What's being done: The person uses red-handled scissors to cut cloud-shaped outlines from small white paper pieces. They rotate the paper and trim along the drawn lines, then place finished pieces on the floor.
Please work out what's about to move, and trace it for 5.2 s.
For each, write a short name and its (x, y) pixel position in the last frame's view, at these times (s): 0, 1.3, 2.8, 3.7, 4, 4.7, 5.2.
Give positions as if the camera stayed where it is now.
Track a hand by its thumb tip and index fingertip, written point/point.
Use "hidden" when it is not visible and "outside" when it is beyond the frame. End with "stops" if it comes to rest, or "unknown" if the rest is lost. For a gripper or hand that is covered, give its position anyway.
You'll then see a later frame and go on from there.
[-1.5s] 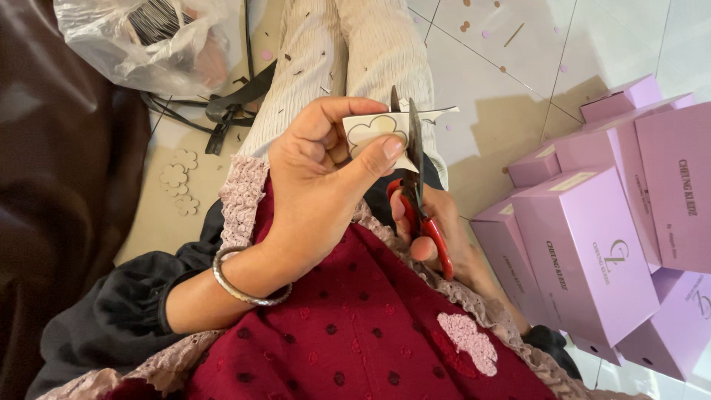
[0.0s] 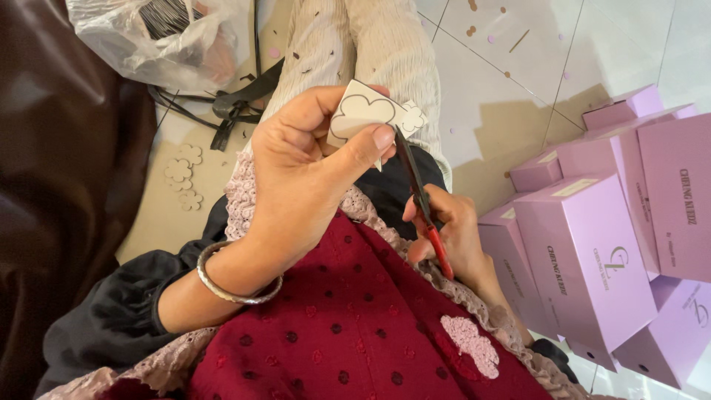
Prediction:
white paper piece with cloud outline: (363, 120) (361, 126) (390, 156) (392, 168) (397, 173) (391, 179) (386, 178)
left hand: (382, 132)/(380, 99) (379, 145)/(378, 98) (390, 151)/(383, 134) (394, 160)/(379, 154) (398, 167)/(383, 160) (395, 164)/(391, 154) (393, 163)/(386, 159)
right hand: (406, 257)/(413, 216) (423, 255)/(441, 212) (451, 254)/(410, 207) (413, 188)/(398, 217) (409, 189)/(397, 215) (412, 223)/(413, 211) (421, 221)/(418, 190)

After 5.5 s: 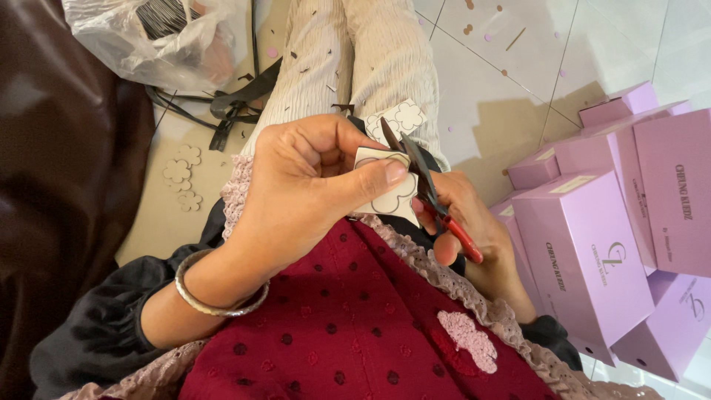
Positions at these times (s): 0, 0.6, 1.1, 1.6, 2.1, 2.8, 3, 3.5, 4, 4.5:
red-handled scissors: (430, 197) (434, 198) (417, 181) (414, 191) (414, 193) (424, 190) (437, 178) (423, 201) stops
white paper piece with cloud outline: (384, 182) (377, 184) (361, 138) (374, 150) (376, 155) (369, 161) (360, 157) (353, 138) stops
left hand: (392, 168)/(385, 162) (387, 169)/(376, 171) (371, 132)/(370, 120) (384, 142)/(376, 138) (385, 150)/(385, 143) (382, 159)/(378, 153) (374, 158)/(370, 144) (369, 146)/(374, 122) (377, 153)/(380, 116) (374, 147)/(374, 114)
right hand: (400, 225)/(422, 209) (417, 211)/(428, 210) (435, 223)/(394, 202) (394, 207)/(393, 215) (405, 192)/(404, 216) (417, 225)/(409, 213) (450, 234)/(406, 199) (419, 260)/(415, 212) (399, 247)/(411, 217) (425, 263)/(409, 222)

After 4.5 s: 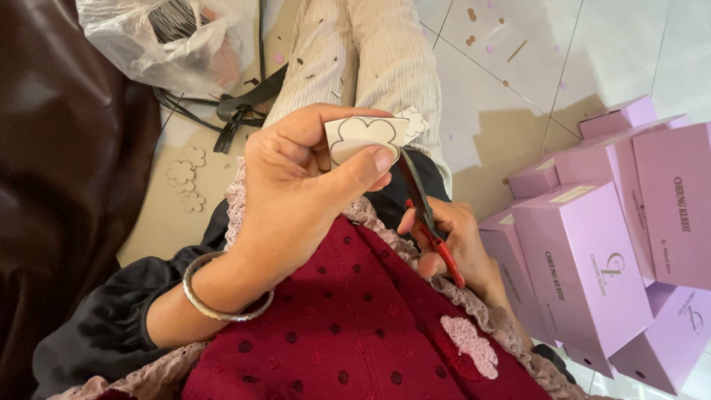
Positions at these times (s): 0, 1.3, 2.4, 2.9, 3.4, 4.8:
red-handled scissors: (424, 213) (430, 218) (438, 219) (440, 219) (444, 219) (438, 216)
white paper piece with cloud outline: (363, 141) (363, 150) (367, 146) (369, 153) (371, 156) (379, 175)
left hand: (382, 154)/(382, 121) (382, 165)/(385, 131) (381, 161)/(385, 131) (385, 169)/(388, 138) (386, 159)/(386, 145) (391, 169)/(381, 140)
right hand: (428, 271)/(412, 229) (419, 244)/(421, 238) (427, 240)/(422, 235) (446, 275)/(426, 235) (444, 269)/(434, 234) (430, 249)/(421, 231)

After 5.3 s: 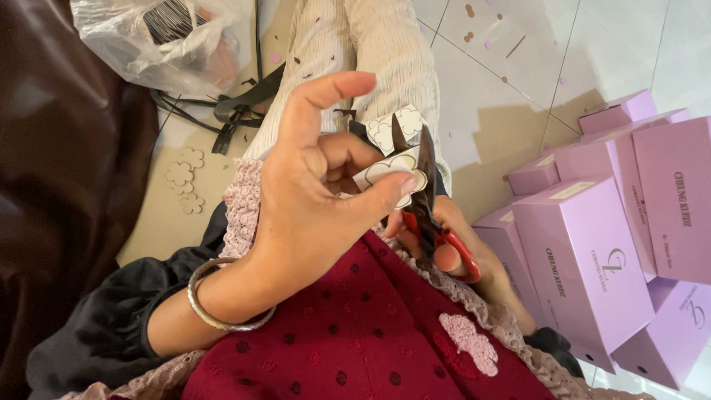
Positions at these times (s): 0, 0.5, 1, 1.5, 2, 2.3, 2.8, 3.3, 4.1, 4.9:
white paper piece with cloud outline: (392, 177) (391, 181) (390, 182) (391, 183) (390, 185) (389, 186) (385, 193) (382, 195) (377, 184) (373, 186)
left hand: (400, 183)/(361, 93) (395, 175)/(363, 77) (395, 172)/(360, 69) (398, 173)/(361, 71) (396, 178)/(358, 74) (401, 172)/(359, 66) (395, 181)/(353, 58) (393, 190)/(354, 54) (390, 175)/(334, 8) (386, 183)/(342, 1)
right hand: (454, 259)/(397, 235) (457, 261)/(393, 233) (449, 260)/(397, 236) (404, 242)/(398, 238) (399, 208)/(407, 234) (403, 202)/(400, 229) (400, 217)/(413, 231) (401, 213)/(433, 229) (413, 239)/(432, 233) (419, 216)/(438, 228)

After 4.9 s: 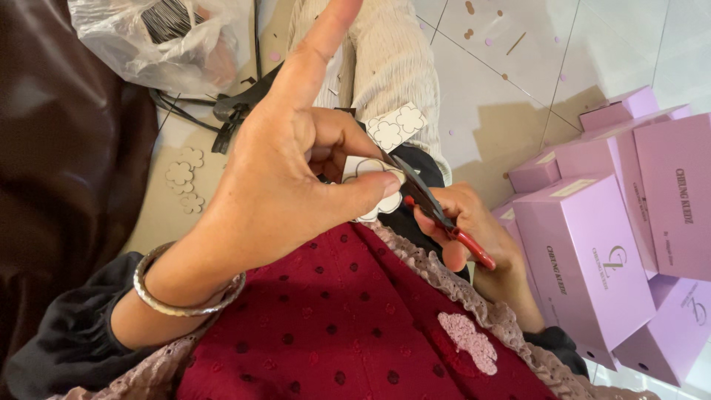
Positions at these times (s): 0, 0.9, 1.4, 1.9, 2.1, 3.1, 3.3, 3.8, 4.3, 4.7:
red-handled scissors: (434, 209) (430, 200) (429, 199) (428, 191) (434, 180) (467, 161) (464, 164) (536, 148) (432, 202) (425, 205)
white paper piece with cloud outline: (372, 186) (370, 147) (367, 152) (378, 130) (380, 128) (399, 169) (394, 161) (361, 125) (353, 114) (357, 117)
left hand: (386, 182)/outside (380, 155)/(314, 6) (375, 163)/(331, 18) (367, 124)/(360, 52) (364, 128)/(361, 70) (406, 188)/(418, 146) (397, 176)/(388, 110) (368, 145)/(366, 108) (360, 132)/(353, 95) (372, 136)/(359, 93)
right hand: (419, 216)/(438, 227) (464, 243)/(439, 229) (447, 252)/(438, 227) (463, 240)/(412, 223) (473, 235)/(414, 207) (426, 197)/(410, 196) (418, 190)/(412, 201) (490, 159)/(488, 159) (433, 247)/(416, 219) (419, 246)/(410, 224)

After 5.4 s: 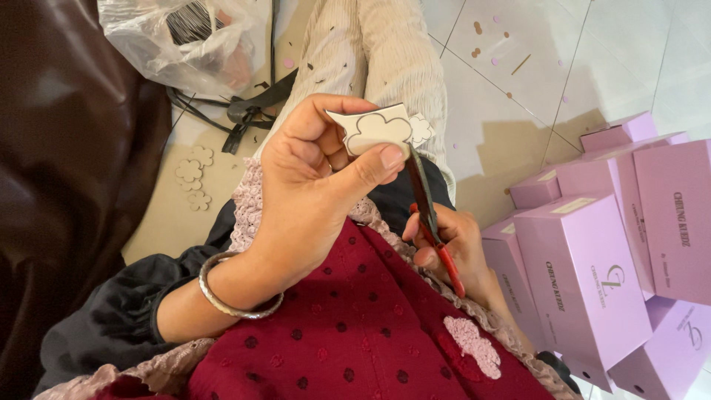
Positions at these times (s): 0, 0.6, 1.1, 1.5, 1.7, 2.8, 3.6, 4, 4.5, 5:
red-handled scissors: (428, 216) (426, 214) (446, 223) (457, 224) (458, 220) (455, 203) (435, 211) (429, 206) (422, 207) (415, 211)
white paper piece with cloud outline: (377, 132) (378, 140) (374, 149) (373, 148) (370, 141) (383, 154) (399, 171) stops
left hand: (389, 153)/(372, 111) (388, 160)/(376, 115) (387, 170)/(383, 125) (385, 168)/(390, 131) (380, 163)/(386, 127) (391, 162)/(381, 138) (408, 181)/(381, 139) (404, 171)/(392, 166) (401, 174)/(393, 171) (407, 178)/(392, 172)
right hand: (421, 258)/(412, 236) (424, 269)/(412, 240) (423, 273)/(436, 241) (445, 267)/(454, 236) (446, 260)/(460, 239) (459, 247)/(425, 210) (459, 265)/(412, 231) (457, 266)/(405, 234) (451, 261)/(400, 236) (396, 224)/(399, 232)

